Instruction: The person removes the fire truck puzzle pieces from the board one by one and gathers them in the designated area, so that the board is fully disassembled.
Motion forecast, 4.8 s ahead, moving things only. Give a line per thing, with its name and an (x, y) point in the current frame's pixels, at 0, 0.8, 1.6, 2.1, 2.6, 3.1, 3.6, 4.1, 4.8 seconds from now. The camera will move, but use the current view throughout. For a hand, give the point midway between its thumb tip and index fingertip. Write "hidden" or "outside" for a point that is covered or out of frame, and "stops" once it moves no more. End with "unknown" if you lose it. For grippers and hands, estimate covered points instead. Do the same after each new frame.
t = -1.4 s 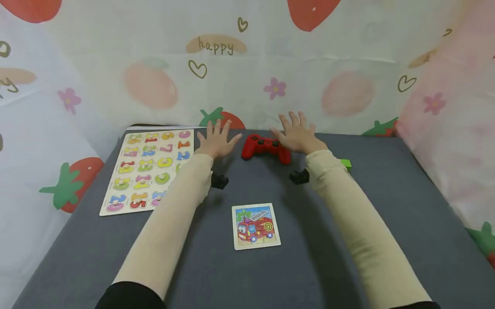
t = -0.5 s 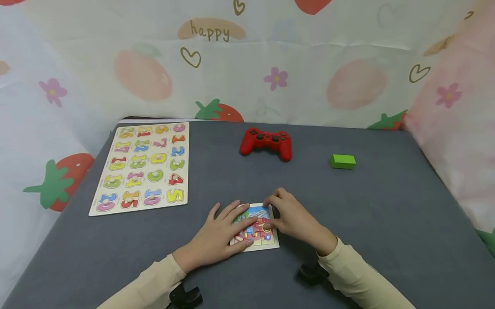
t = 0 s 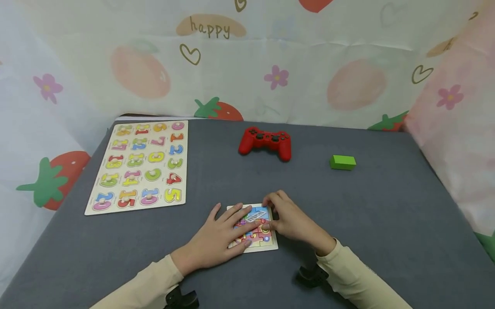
blue puzzle corner piece with white ladder: (263, 213) (263, 213) (283, 202) (314, 196) stops
left hand: (252, 227) (252, 230) (253, 229) (253, 229) (253, 229) (250, 223) (249, 220) (254, 238) unknown
right hand: (259, 213) (258, 204) (279, 192) (306, 187) (306, 188) (276, 206) (263, 220) (263, 220) (263, 215)

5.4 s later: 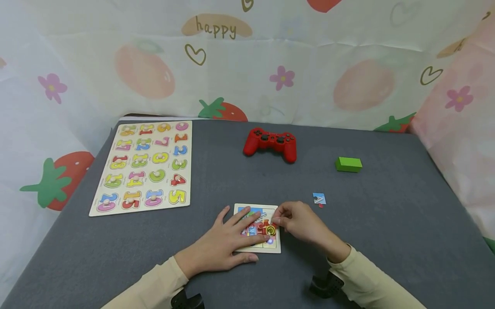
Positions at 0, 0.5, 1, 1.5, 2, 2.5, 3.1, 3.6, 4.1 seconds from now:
red puzzle piece with yellow hose reel: (268, 229) (302, 219) (320, 219) stops
right hand: (269, 216) (299, 209) (316, 209) (318, 209) (318, 203) (285, 220) (266, 235) stops

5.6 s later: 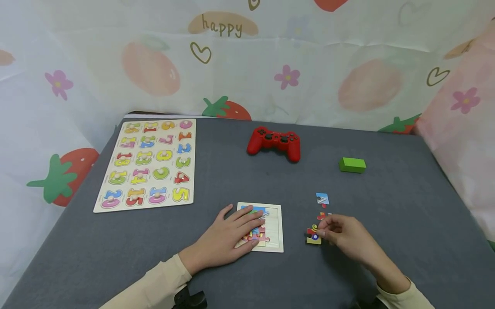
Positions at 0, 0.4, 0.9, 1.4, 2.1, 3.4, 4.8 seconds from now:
puzzle corner piece with rear wheel: (313, 237) (328, 241) (333, 243) (332, 243) hidden (332, 242) (332, 242)
blue sky puzzle piece with green tab: (260, 210) (260, 210) (260, 210) (260, 210) (260, 210) (257, 212) (306, 198)
right hand: (309, 227) (322, 230) (325, 233) (325, 233) (286, 213) (260, 212) (308, 195)

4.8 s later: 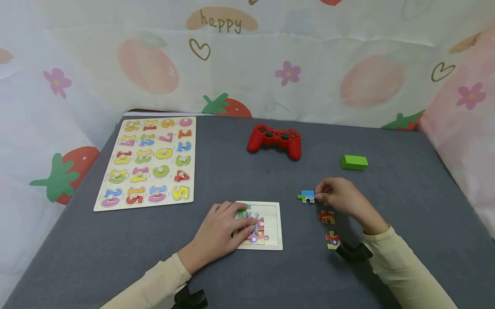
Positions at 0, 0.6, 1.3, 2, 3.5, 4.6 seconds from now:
puzzle corner piece with green tree: (244, 213) (244, 213) (244, 213) (244, 213) (244, 211) (281, 196)
left hand: (252, 221) (252, 221) (253, 222) (254, 222) (245, 209) (249, 216)
right hand: (309, 193) (305, 194) (306, 187) (297, 192) (247, 211) (281, 198)

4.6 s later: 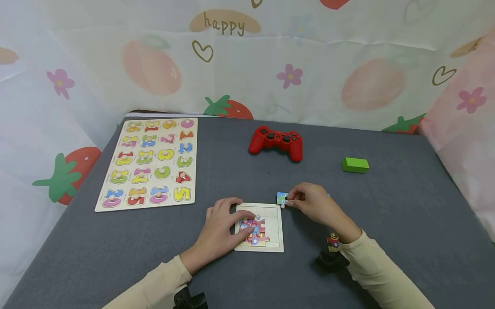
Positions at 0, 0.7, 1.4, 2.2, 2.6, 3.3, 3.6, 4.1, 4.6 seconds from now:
red puzzle piece with ladder base and window: (259, 227) (259, 227) (259, 227) (259, 227) (259, 226) (303, 215) (307, 217) stops
right hand: (282, 200) (285, 200) (269, 210) (258, 219) (259, 216) (299, 205) (303, 207) (304, 207) (300, 205)

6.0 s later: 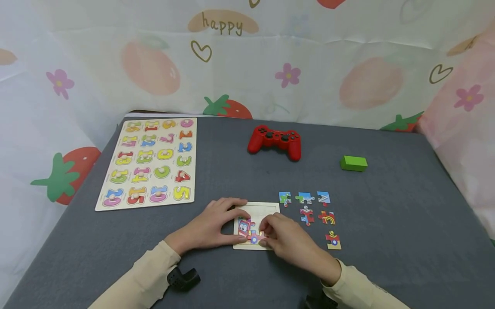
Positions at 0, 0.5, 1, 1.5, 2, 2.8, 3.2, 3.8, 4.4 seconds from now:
puzzle edge piece with front wheel: (257, 239) (256, 238) (291, 225) (309, 238) (309, 242) hidden hidden (314, 238) hidden
right hand: (257, 231) (258, 229) (290, 216) (307, 227) (307, 230) (274, 217) (249, 218) stops

